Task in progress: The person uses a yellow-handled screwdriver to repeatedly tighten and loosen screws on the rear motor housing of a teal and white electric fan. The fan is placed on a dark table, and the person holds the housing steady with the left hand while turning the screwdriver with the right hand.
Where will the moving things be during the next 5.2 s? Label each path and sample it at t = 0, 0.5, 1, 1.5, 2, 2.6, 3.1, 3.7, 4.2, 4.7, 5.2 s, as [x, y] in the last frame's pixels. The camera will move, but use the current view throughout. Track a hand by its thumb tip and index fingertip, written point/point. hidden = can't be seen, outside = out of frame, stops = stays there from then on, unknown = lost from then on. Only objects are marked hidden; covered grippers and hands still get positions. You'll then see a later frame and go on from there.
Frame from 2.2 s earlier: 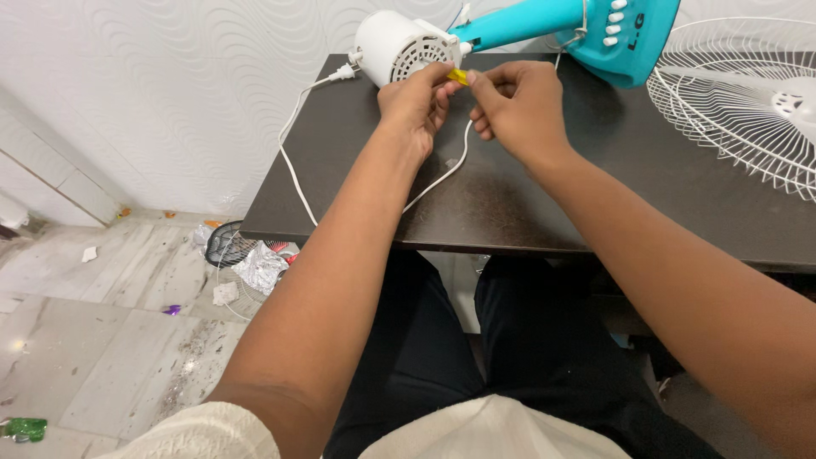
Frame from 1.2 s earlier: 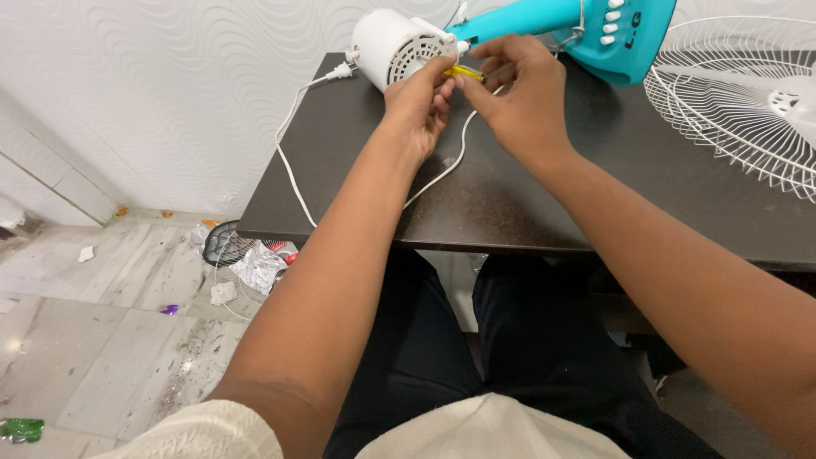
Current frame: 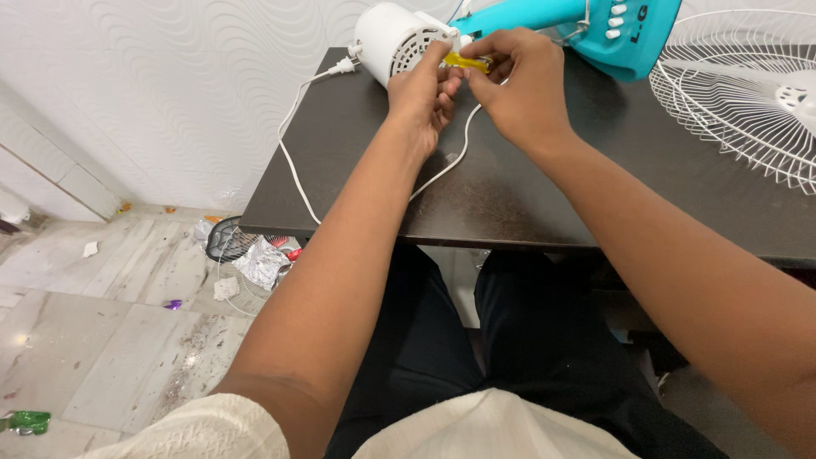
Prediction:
left hand: [448, 47]/[454, 69] [452, 46]/[453, 69] [448, 52]/[450, 72] [447, 47]/[455, 64] [465, 43]/[462, 76] [458, 44]/[458, 73] [457, 45]/[457, 71] [455, 42]/[457, 64] [454, 44]/[458, 64] [451, 45]/[456, 64] [447, 45]/[451, 67]
right hand: [466, 64]/[464, 45] [474, 69]/[468, 55] [466, 67]/[467, 48] [467, 68]/[475, 58] [470, 69]/[478, 59] [474, 69]/[476, 60] [468, 62]/[471, 48] [470, 67]/[481, 52] [473, 61]/[476, 59] [469, 61]/[471, 50] [466, 67]/[470, 47]

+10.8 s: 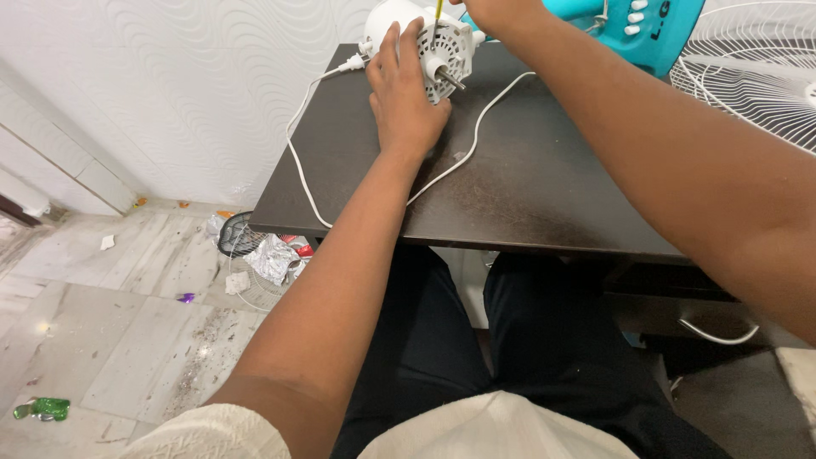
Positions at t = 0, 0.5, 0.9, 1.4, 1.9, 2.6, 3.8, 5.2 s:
yellow-handled screwdriver: hidden hidden hidden [478, 52] [468, 82] [457, 87] [469, 85] [466, 74]
left hand: [442, 106]/[418, 23] [442, 108]/[418, 21] [445, 107]/[421, 21] [438, 92]/[413, 16] [467, 61]/[466, 96] [446, 65]/[457, 93] [460, 64]/[456, 94] [463, 61]/[461, 89]

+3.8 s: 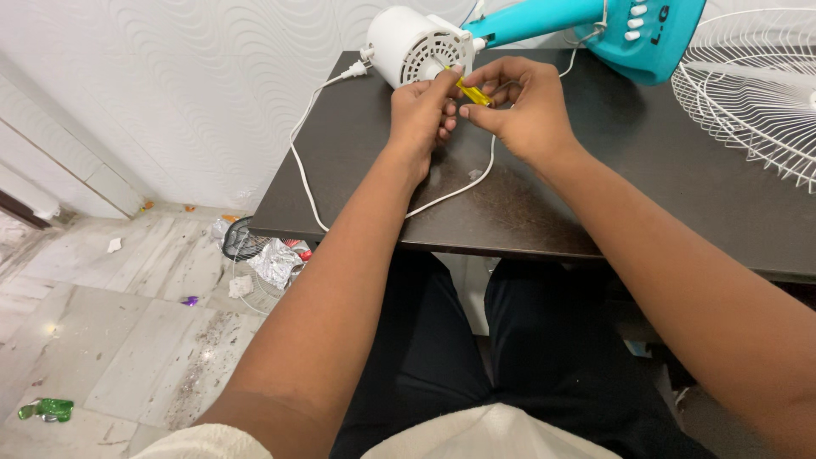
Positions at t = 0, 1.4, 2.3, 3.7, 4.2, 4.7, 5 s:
left hand: [459, 69]/[456, 99] [462, 67]/[460, 94] [461, 65]/[468, 90] [459, 61]/[455, 83] [461, 63]/[459, 88] [464, 61]/[460, 91] [458, 64]/[457, 83]
right hand: [465, 114]/[468, 87] [474, 82]/[468, 74] [477, 77]/[481, 75] [468, 96]/[476, 73] [469, 91]/[477, 70] [478, 92]/[470, 83] [466, 84]/[476, 73]

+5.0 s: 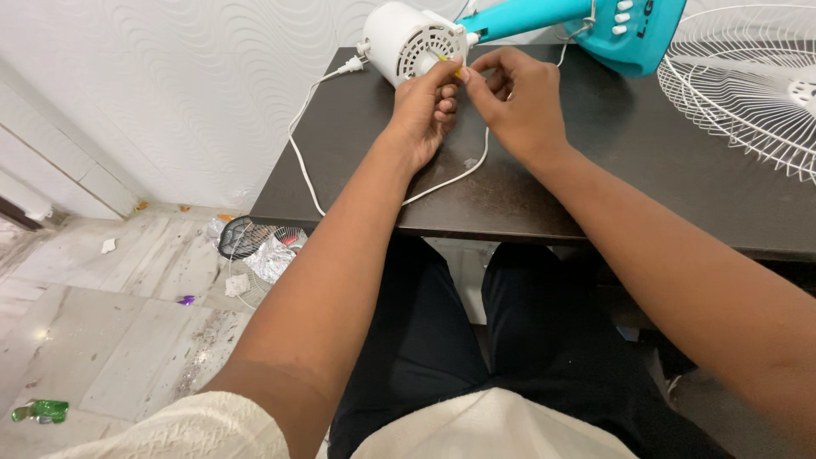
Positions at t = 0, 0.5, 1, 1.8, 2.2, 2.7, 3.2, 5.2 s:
yellow-handled screwdriver: [459, 71] [463, 69] [465, 72] [462, 73] [458, 46] outside outside hidden
left hand: [456, 57]/[455, 76] [458, 57]/[455, 79] [457, 54]/[455, 82] [458, 53]/[461, 75] [437, 50]/[436, 83] [425, 96]/[399, 21] [418, 99]/[399, 20] [418, 105]/[407, 23]
right hand: [464, 76]/[474, 66] [466, 90]/[459, 79] [466, 80]/[459, 67] [463, 84]/[469, 60] [466, 43]/[469, 30] outside outside unknown

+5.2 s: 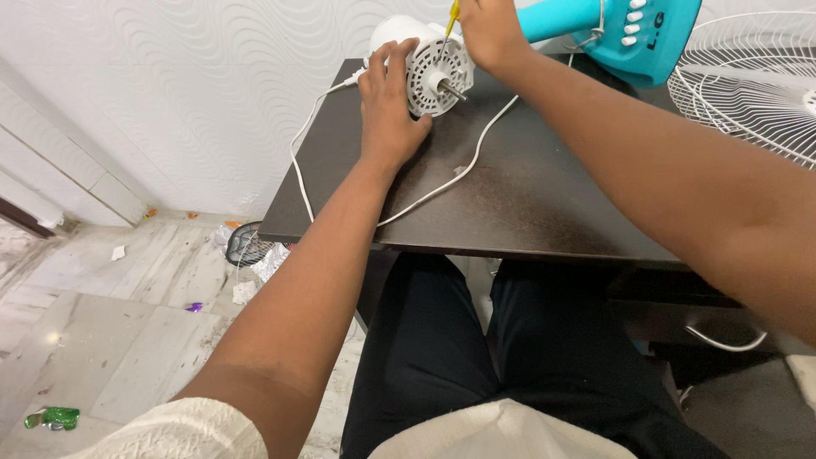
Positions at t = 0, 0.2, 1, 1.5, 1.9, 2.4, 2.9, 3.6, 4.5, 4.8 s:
yellow-handled screwdriver: hidden [467, 26] [477, 82] [473, 84] [470, 84] [485, 87] [483, 86] [485, 78] stops
left hand: [425, 120]/[414, 43] [427, 121]/[414, 44] [432, 103]/[419, 51] [433, 106]/[422, 51] stops

